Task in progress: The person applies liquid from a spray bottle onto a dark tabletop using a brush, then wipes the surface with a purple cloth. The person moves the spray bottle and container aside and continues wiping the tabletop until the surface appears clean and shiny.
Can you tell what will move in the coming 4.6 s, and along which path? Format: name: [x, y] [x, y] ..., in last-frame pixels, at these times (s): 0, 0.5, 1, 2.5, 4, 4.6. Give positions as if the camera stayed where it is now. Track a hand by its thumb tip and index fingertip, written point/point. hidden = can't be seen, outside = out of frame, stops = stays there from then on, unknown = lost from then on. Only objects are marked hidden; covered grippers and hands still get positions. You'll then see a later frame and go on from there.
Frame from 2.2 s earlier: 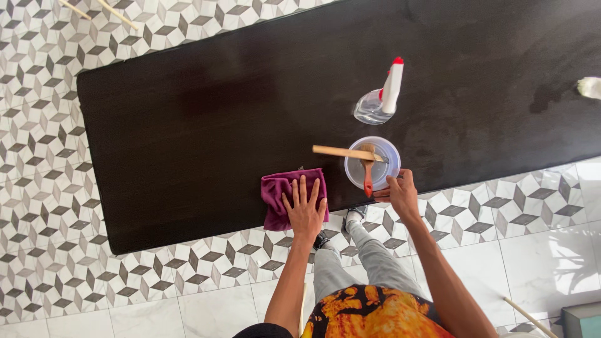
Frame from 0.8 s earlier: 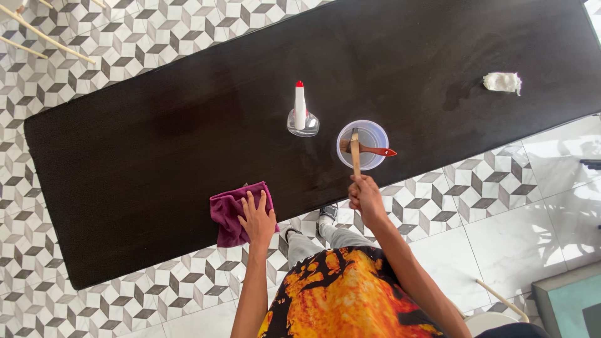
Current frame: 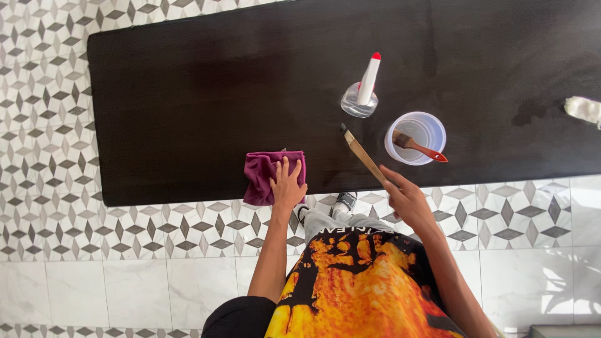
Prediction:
clear spray bottle with white and red trigger: [362, 92] [362, 92] [362, 92] [301, 130] [286, 141] [280, 137]
long pale wooden brush: [364, 157] [329, 135] [324, 131] [334, 133] [393, 101] [395, 112]
translucent plastic container: [416, 138] [416, 138] [423, 136] [449, 141] stops
left hand: [306, 186]/[299, 159] [323, 182]/[322, 172] [399, 172]/[394, 149] [308, 136]/[299, 122] [294, 140]/[290, 130] [288, 136]/[273, 119]
right hand: [385, 183]/[382, 169] [345, 156]/[343, 140] [347, 150]/[345, 136] [352, 150]/[349, 139] [414, 102]/[410, 102] [403, 127]/[403, 116]

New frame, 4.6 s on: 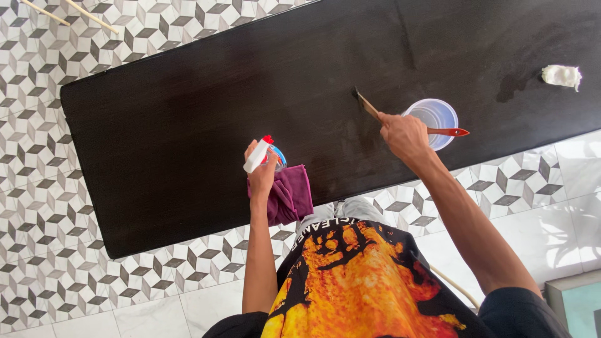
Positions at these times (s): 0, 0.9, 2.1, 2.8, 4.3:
clear spray bottle with white and red trigger: [266, 156] [289, 172] [367, 168] stops
purple cloth: [285, 194] [285, 194] [329, 200] [332, 196] [365, 192]
long pale wooden brush: [372, 110] [414, 214] [393, 232] [426, 210] [408, 218]
left hand: [273, 153]/[255, 140] [282, 159]/[270, 149] [321, 201]/[290, 191] [319, 198]/[309, 192] [365, 189]/[361, 183]
right hand: [383, 123]/[381, 113] [435, 236]/[426, 222] [415, 256]/[407, 242] [439, 234]/[434, 222] [425, 240]/[419, 226]

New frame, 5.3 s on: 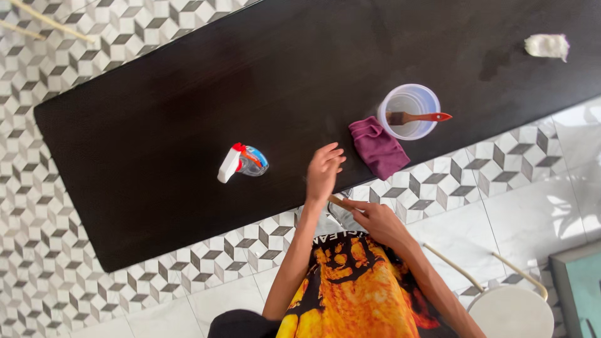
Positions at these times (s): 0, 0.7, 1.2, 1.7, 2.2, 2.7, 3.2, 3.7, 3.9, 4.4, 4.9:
clear spray bottle with white and red trigger: [244, 161] [244, 161] [244, 161] [170, 187] [148, 182] [146, 178] [141, 179] [129, 175] [137, 173] [133, 179] [142, 185]
long pale wooden brush: [344, 204] [375, 124] [371, 129] [331, 144] [243, 142] [261, 187] [253, 150] [269, 197] [270, 190] [267, 169] [240, 128]
left hand: [336, 159]/[334, 148] [320, 162]/[322, 154] [262, 185]/[264, 177] [220, 176]/[186, 170] [216, 161]/[208, 154] [221, 159]/[209, 150] [218, 158]/[207, 149] [211, 159]/[200, 151] [211, 158]/[200, 151] [201, 162]/[188, 159] [205, 163]/[190, 160]
right hand: [354, 212]/[343, 199] [382, 146]/[382, 130] [383, 154]/[380, 140] [338, 190]/[345, 161] [259, 163]/[257, 144] [279, 212]/[277, 193] [269, 169]/[267, 153] [296, 209]/[289, 197] [296, 198]/[288, 187] [296, 178]/[285, 169] [265, 140]/[257, 127]

